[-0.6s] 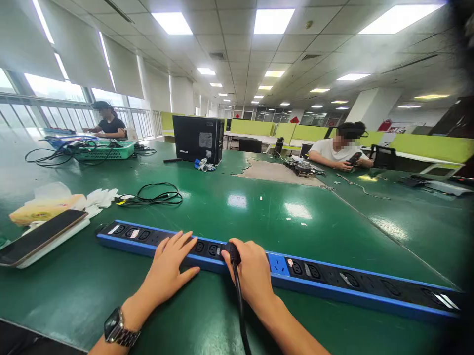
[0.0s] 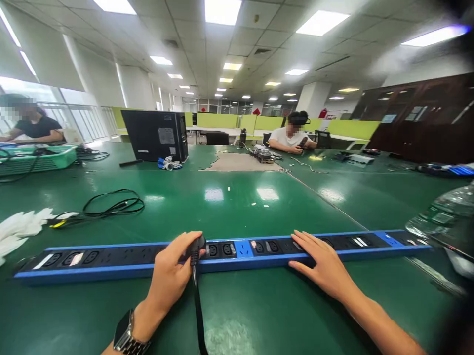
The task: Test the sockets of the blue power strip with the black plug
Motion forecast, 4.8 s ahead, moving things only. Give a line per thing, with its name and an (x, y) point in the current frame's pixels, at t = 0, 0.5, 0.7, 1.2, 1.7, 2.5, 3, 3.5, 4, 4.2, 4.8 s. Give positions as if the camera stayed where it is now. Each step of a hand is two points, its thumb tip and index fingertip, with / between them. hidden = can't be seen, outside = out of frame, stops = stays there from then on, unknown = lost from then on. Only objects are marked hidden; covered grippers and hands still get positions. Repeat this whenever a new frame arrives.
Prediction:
black plug with cord: (197, 247) (286, 238) (284, 242) (297, 245) (288, 237) (201, 246) (191, 253) (280, 237) (295, 245) (294, 241) (199, 245)
left hand: (204, 249)/(206, 235) (293, 244)/(291, 239) (290, 244)/(288, 238) (290, 246)/(292, 240) (184, 264)/(181, 238) (173, 269)/(172, 244) (187, 265)/(191, 238) (285, 242)/(283, 232) (290, 245)/(292, 236) (280, 279)/(283, 240) (177, 266)/(174, 240)
right hand: (286, 259)/(288, 235) (290, 260)/(290, 236) (292, 259)/(290, 237) (293, 262)/(295, 234) (279, 244)/(279, 233) (194, 247)/(197, 240) (200, 266)/(191, 242) (289, 258)/(296, 236) (289, 258)/(289, 230) (293, 242)/(287, 232) (194, 247)/(194, 240)

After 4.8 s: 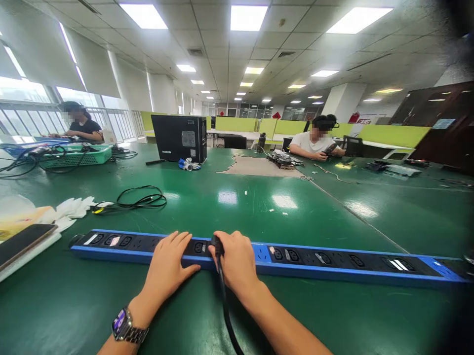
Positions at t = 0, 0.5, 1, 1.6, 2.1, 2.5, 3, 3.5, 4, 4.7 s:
black plug with cord: (217, 245) (215, 248) (313, 251) (319, 254) (218, 248) (215, 251) (300, 253) (327, 254) (285, 256) (215, 250)
left hand: (195, 262)/(193, 237) (211, 252)/(216, 241) (311, 257)/(314, 249) (278, 266)/(277, 240) (203, 262)/(201, 234) (214, 257)/(222, 240) (296, 256)/(301, 243) (320, 257)/(322, 249) (242, 254)/(240, 233) (191, 241)/(194, 233)
right hand: (212, 246)/(212, 239) (269, 264)/(270, 240) (326, 273)/(324, 251) (314, 257)/(313, 244) (212, 248)/(212, 242) (255, 259)/(254, 240) (334, 253)/(319, 242) (330, 262)/(318, 239) (282, 262)/(280, 248) (211, 252)/(214, 246)

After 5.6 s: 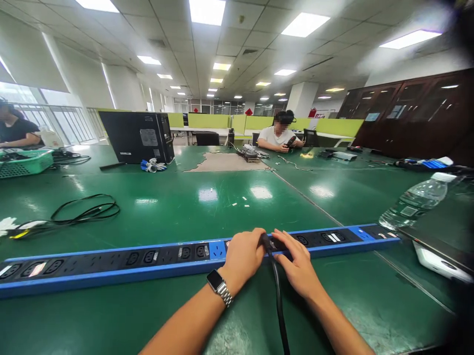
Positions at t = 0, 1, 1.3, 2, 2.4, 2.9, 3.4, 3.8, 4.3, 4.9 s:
black plug with cord: (264, 241) (165, 252) (162, 256) (189, 251) (256, 238) (266, 242) (265, 244) (261, 242) (234, 222) (163, 255)
left hand: (264, 245)/(267, 236) (117, 248)/(123, 240) (133, 250)/(141, 243) (192, 253)/(194, 238) (264, 240)/(261, 235) (262, 243)/(261, 238) (202, 263)/(198, 234) (163, 274)/(159, 246) (164, 275)/(158, 246) (158, 270)/(159, 243)
right hand: (276, 254)/(271, 236) (160, 251)/(163, 243) (157, 253)/(162, 246) (257, 247)/(257, 230) (287, 243)/(286, 237) (287, 243)/(285, 237) (258, 249)/(257, 236) (255, 242)/(256, 232) (232, 271)/(236, 258) (158, 258)/(162, 247)

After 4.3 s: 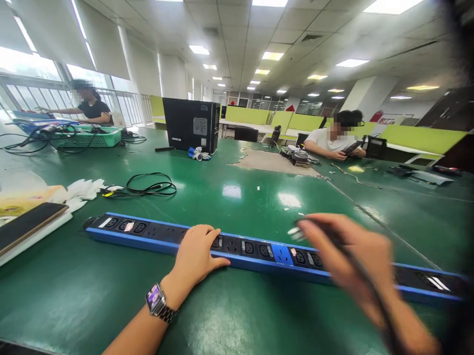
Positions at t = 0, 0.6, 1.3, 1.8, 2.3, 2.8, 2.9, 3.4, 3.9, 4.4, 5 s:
black plug with cord: (314, 228) (232, 242) (324, 246) (345, 259) (349, 260) (233, 243) (231, 242) (268, 236) (339, 253) (346, 262) (241, 238)
left hand: (227, 261)/(221, 231) (223, 254)/(224, 229) (333, 254)/(331, 241) (340, 262)/(342, 255) (247, 258)/(245, 223) (216, 256)/(217, 229) (219, 255)/(221, 227) (275, 244)/(273, 228) (340, 257)/(338, 248) (294, 268)/(300, 232) (231, 259)/(228, 232)
right hand: (314, 282)/(312, 268) (227, 244)/(229, 233) (350, 279)/(356, 255) (354, 278)/(357, 254) (348, 263)/(342, 246) (229, 242)/(229, 234) (229, 246)/(228, 233) (338, 277)/(346, 250) (337, 276)/(346, 251) (339, 272)/(333, 250) (232, 240)/(230, 231)

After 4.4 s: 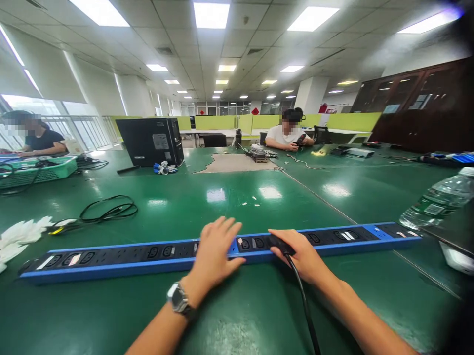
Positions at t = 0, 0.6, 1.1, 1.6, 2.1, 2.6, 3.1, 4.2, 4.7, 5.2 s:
black plug with cord: (276, 242) (191, 244) (184, 247) (250, 240) (279, 242) (265, 230) (186, 245) (277, 240) (277, 243) (221, 241)
left hand: (238, 259)/(237, 226) (186, 267)/(182, 242) (180, 260)/(189, 235) (244, 244)/(249, 231) (278, 250)/(278, 231) (170, 268)/(167, 242) (172, 269)/(170, 242) (278, 242)/(279, 235) (268, 266)/(262, 228) (185, 270)/(180, 238)
right hand: (272, 252)/(268, 234) (182, 249)/(182, 240) (188, 268)/(185, 234) (294, 239)/(288, 232) (282, 251)/(279, 230) (254, 235)/(252, 223) (180, 248)/(182, 241) (282, 258)/(284, 233) (272, 250)/(271, 225) (214, 243)/(216, 233)

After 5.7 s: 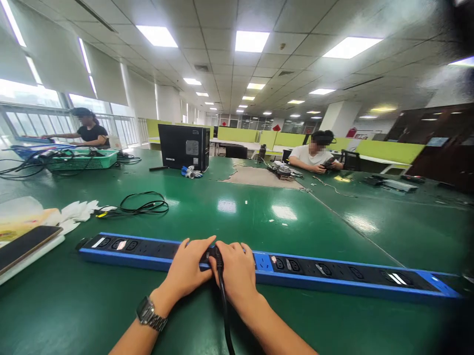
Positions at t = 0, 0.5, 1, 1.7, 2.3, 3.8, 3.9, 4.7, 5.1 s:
black plug with cord: (214, 252) (223, 250) (215, 254) (354, 268) (388, 272) hidden (289, 222) (131, 245) (138, 245)
left hand: (209, 265)/(217, 238) (205, 263)/(216, 239) (206, 265)/(218, 239) (355, 273)/(354, 261) (378, 275)/(377, 265) (251, 284)/(240, 246) (242, 289)/(236, 243) (125, 263)/(134, 240) (133, 256)/(143, 233)
right hand: (215, 257)/(213, 250) (217, 251)/(218, 246) (214, 258)/(212, 246) (410, 293)/(398, 278) (407, 294)/(392, 280) unknown

